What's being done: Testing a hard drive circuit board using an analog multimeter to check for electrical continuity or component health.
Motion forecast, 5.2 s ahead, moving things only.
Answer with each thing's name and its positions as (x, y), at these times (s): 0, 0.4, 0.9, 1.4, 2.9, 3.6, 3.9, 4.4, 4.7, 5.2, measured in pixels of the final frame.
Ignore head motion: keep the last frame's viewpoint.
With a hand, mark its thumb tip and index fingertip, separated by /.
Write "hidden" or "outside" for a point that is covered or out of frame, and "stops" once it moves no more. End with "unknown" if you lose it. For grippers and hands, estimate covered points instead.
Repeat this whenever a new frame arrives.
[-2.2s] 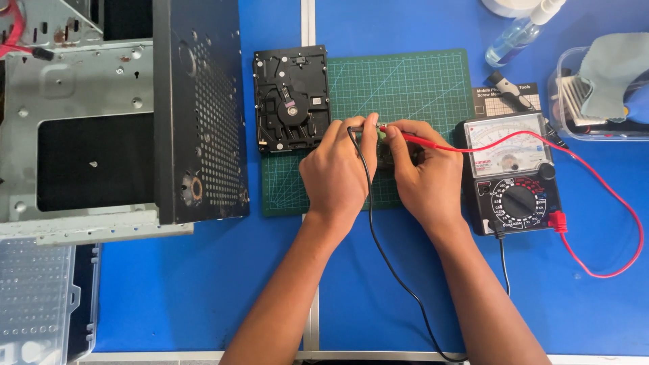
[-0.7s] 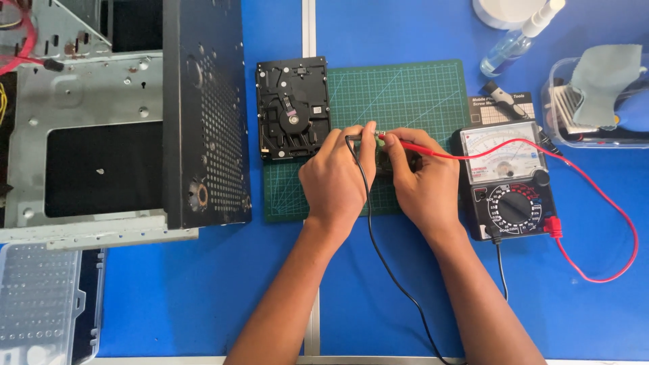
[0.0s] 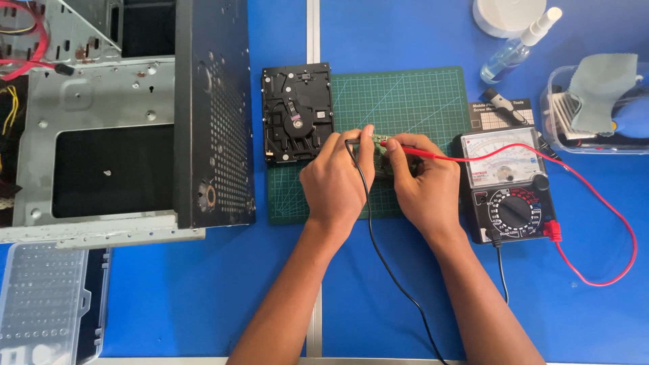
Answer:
green hard drive circuit board: (382, 159) (382, 159) (382, 159) (386, 162) (392, 146) (393, 144) (389, 131) (384, 136) (380, 140) (384, 144)
red multimeter probe: (411, 150) (410, 152) (421, 151) (397, 150) (432, 147) (437, 145) (423, 152) (395, 159) (414, 154) (436, 129)
black multimeter probe: (353, 142) (355, 143) (359, 145) (353, 147) (357, 146) (359, 146) (359, 147) (354, 147) (352, 147) (366, 143)
left hand: (371, 130)/(363, 139) (372, 131)/(365, 138) (372, 130)/(369, 131) stops
right hand: (391, 143)/(387, 147) (389, 144)/(386, 145) (399, 136)/(392, 133) (369, 184)/(380, 126) (420, 134)/(425, 119) (419, 132)/(428, 116) (400, 139)/(407, 123) (377, 162)/(373, 140) (389, 151)/(393, 127) (425, 127)/(418, 130)

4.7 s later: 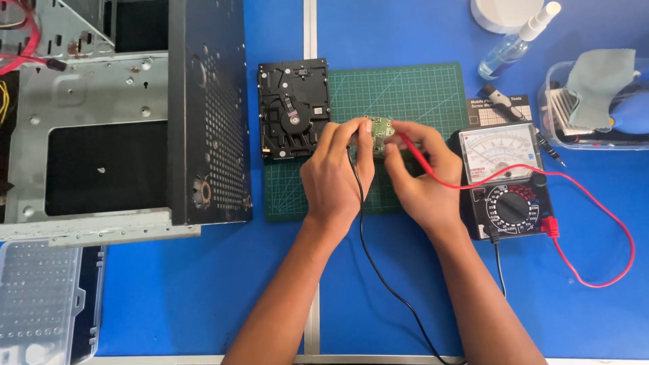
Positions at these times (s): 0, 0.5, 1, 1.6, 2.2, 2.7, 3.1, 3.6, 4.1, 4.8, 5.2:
green hard drive circuit board: (380, 136) (384, 140) (394, 147) (382, 136) (379, 139) (377, 142) (371, 138) stops
red multimeter probe: (414, 150) (435, 126) (435, 121) (441, 113) (428, 115) (426, 119) (420, 120) (418, 124) (405, 126) (411, 122) (411, 121)
black multimeter probe: (352, 143) (366, 139) (377, 140) (373, 138) (363, 137) (356, 133) (349, 129) (345, 126) stops
left hand: (367, 125)/(366, 121) (370, 138)/(371, 122) (386, 136)/(386, 127) (366, 133)/(366, 122) (373, 132)/(371, 123) (368, 130)/(363, 115) (360, 128)/(353, 118) (359, 123)/(352, 114) stops
right hand: (389, 147)/(393, 124) (425, 124)/(418, 127) (424, 117)/(418, 124) (431, 109)/(425, 114) (418, 111)/(413, 116) (409, 115)/(409, 114) (399, 119)/(401, 116) (394, 116)/(399, 112) (383, 124)/(389, 120) (390, 116)/(389, 115) (396, 114)/(394, 113)

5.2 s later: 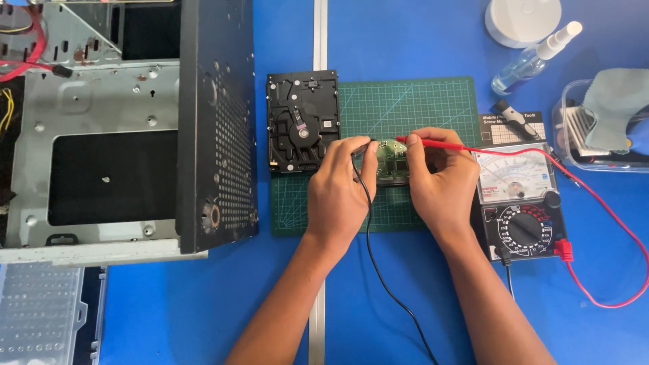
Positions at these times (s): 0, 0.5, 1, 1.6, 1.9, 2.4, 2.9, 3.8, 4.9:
red multimeter probe: (430, 143) (414, 148) stops
right hand: (415, 136)/(412, 134) (391, 147)/(396, 142) (393, 145)/(396, 143) stops

